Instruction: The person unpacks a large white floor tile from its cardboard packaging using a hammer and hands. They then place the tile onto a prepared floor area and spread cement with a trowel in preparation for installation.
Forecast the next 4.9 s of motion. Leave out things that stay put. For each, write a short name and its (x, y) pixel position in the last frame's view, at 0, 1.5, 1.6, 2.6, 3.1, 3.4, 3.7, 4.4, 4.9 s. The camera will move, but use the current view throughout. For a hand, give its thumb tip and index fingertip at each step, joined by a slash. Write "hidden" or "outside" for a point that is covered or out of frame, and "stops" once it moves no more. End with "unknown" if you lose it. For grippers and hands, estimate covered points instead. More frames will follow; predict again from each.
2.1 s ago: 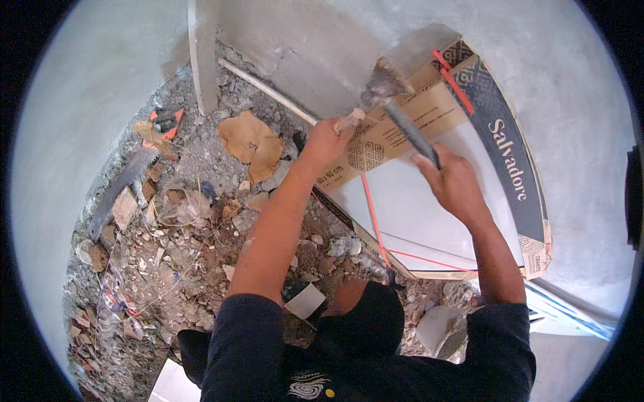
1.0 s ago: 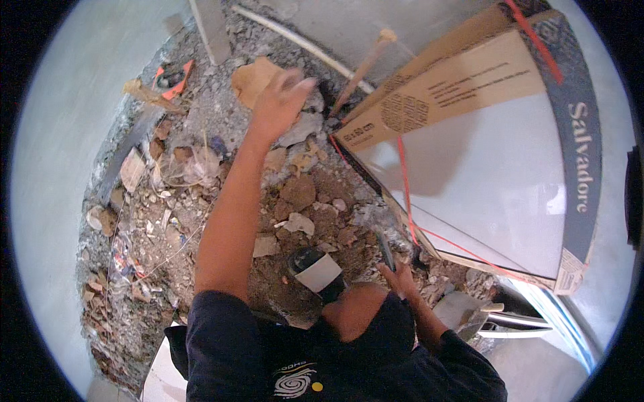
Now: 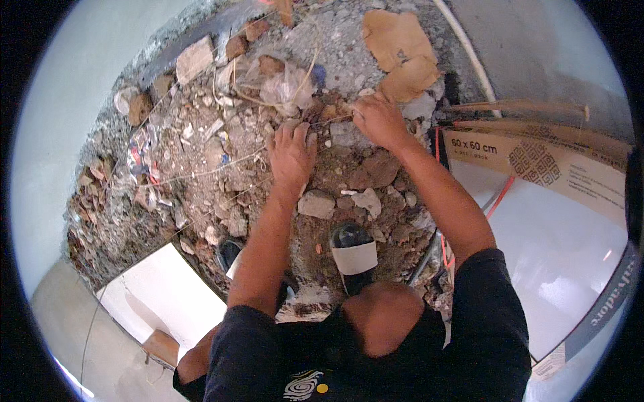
thin guide string: (327, 122) (372, 159) (371, 159) (373, 158) (366, 174) (374, 251) (379, 168) (398, 120) (241, 212)
left hand: (316, 140)/(308, 128) (332, 181)/(334, 173) (332, 180)/(333, 173) (315, 179)/(318, 174) (282, 171)/(289, 161) (281, 197)/(292, 188) (205, 104)/(208, 96) (338, 141)/(333, 131) (223, 283)/(221, 272)
right hand: (356, 117)/(354, 108) (413, 154)/(424, 151) (413, 155)/(425, 153) (423, 139)/(433, 143) (432, 188)/(440, 195) (419, 284)/(426, 283) (429, 216)/(434, 216) (472, 120)/(477, 124) (469, 114)/(477, 103)

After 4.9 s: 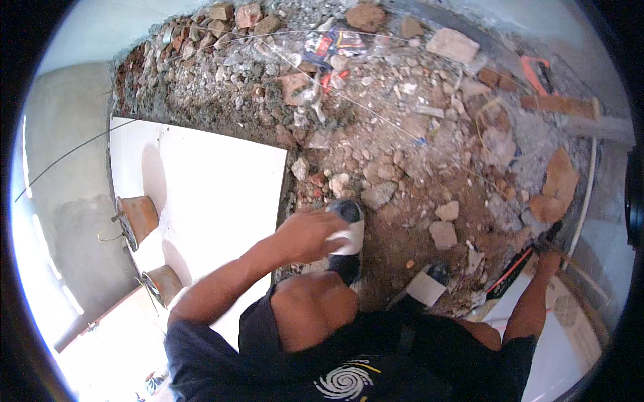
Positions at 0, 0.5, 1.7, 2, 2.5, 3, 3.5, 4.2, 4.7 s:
thin guide string: (327, 169) (327, 179) (502, 351) (536, 379) (603, 249) (535, 244) (549, 256) (421, 216) (384, 181)
left hand: (348, 244)/(348, 230) (320, 222)/(319, 213) (494, 347)/(504, 334) (537, 358)/(534, 352) (595, 226)/(592, 212) (533, 229)/(528, 222) (560, 241)/(556, 236) (515, 272)/(514, 270) (499, 282)/(499, 278)
right hand: (542, 250)/(550, 247) (540, 247)/(555, 253) (498, 365)/(499, 365) outside (606, 281)/(603, 281) (542, 252)/(535, 251) (547, 258)/(539, 251) (503, 278)/(500, 275) (543, 249)/(545, 245)

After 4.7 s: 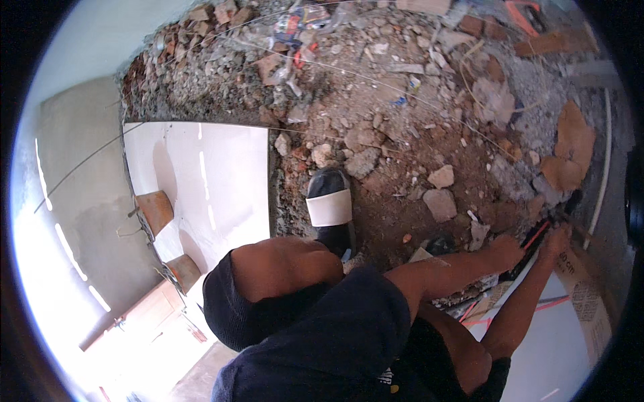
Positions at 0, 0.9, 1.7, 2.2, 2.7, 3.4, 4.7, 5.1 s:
thin guide string: (382, 153) (368, 144) (370, 138) (372, 132) (376, 131) (534, 212) (545, 217) (466, 184)
left hand: (512, 261)/(513, 256) (462, 187)/(468, 175) (470, 184)/(473, 169) (470, 177)/(476, 168) (465, 180)/(466, 177) (513, 209)/(515, 193) (544, 209)/(541, 204) (545, 216)/(542, 210)
right hand: (563, 224)/(565, 219) (570, 225)/(572, 220) (569, 218)/(568, 208) (569, 221)/(574, 216) (567, 228)/(571, 224) (552, 231)/(550, 235) (530, 242)/(549, 230) (519, 248)/(535, 234)

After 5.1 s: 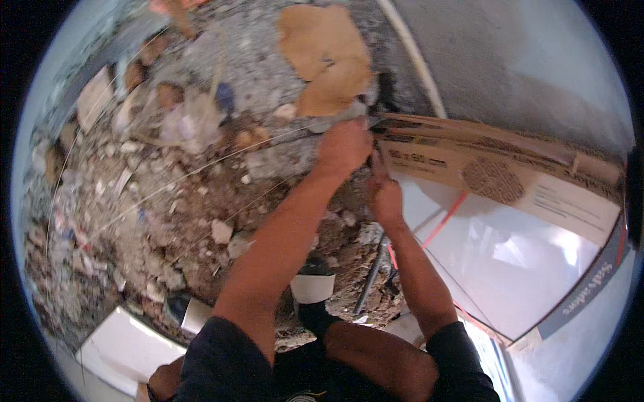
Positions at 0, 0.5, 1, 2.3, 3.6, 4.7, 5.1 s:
hatchet-style hammer with metal handle: (371, 276) (371, 276) (371, 276) (371, 276) (371, 276) (412, 291) (608, 292)
thin guide string: (262, 196) (223, 219) (208, 234) (365, 141) (395, 153) hidden hidden
slim wooden stake: (473, 136) (473, 136) (473, 136) (473, 136) (496, 140) (509, 137) (497, 133)
left hand: (365, 137)/(358, 132) (360, 139)/(357, 133) (349, 146)/(345, 144) (354, 138)/(351, 134) (451, 140)/(441, 117) (514, 150)/(492, 124) (506, 144)/(488, 121)
right hand: (374, 182)/(378, 154) (383, 160)/(382, 141) (377, 166)/(379, 144) (354, 188)/(350, 165) (398, 171)/(397, 157) (413, 311)/(414, 306) (561, 271)/(572, 250)

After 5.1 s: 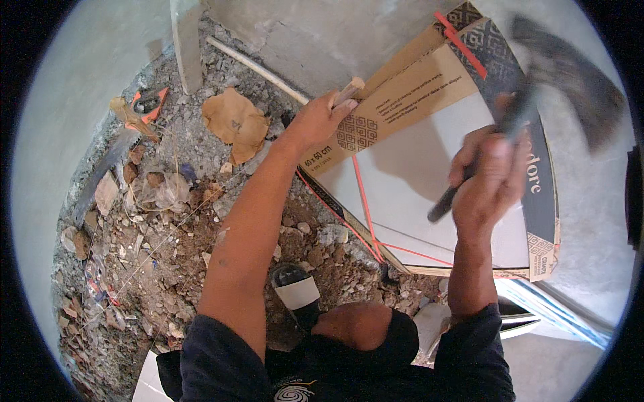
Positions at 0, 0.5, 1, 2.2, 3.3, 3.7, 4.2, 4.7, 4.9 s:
hatchet-style hammer with metal handle: (518, 111) (405, 112) (401, 118) (458, 102) (344, 271) stops
thin guide string: hidden hidden hidden hidden (294, 177) (289, 207) (213, 261) (204, 263) (205, 278)
slim wooden stake: (332, 103) (330, 109) (322, 115) (319, 124) stops
left hand: (352, 104)/(343, 100) (349, 113)/(343, 106) (347, 118)/(339, 106) (330, 128)/(324, 123) (296, 190)/(297, 194) (293, 229)/(291, 220) (269, 214)/(256, 198) (255, 196)/(252, 189) (253, 210)/(249, 201)
right hand: (442, 146)/(453, 125) (408, 137)/(417, 122) (411, 136)/(420, 126) (406, 140)/(414, 139) (372, 275)/(374, 275) (285, 169)/(283, 176) (310, 165)/(310, 159) (329, 158)/(329, 150) (323, 163)/(322, 158)

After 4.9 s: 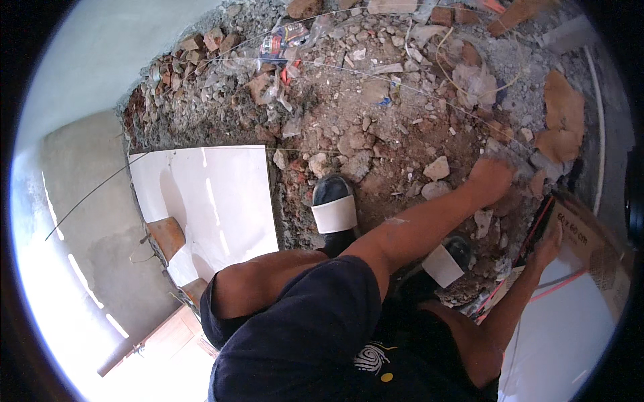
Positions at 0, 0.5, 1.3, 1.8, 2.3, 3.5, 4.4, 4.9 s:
thin guide string: (392, 158) (398, 158) (565, 209) (559, 212) (548, 214) (485, 177) (557, 187) (563, 196)
left hand: (504, 184)/(507, 174) (502, 179)/(501, 176) (566, 185)/(562, 179) (568, 181)/(567, 178) (568, 193)/(562, 187) (518, 166)/(516, 159) (540, 181)/(534, 176) (563, 191)/(560, 187)
right hand: (558, 225)/(558, 218) (559, 227)/(562, 218) (569, 229)/(564, 222) (564, 230)/(559, 225) (540, 225)/(542, 217) (556, 214)/(556, 208) (575, 201)/(576, 205) (559, 208)/(564, 205)

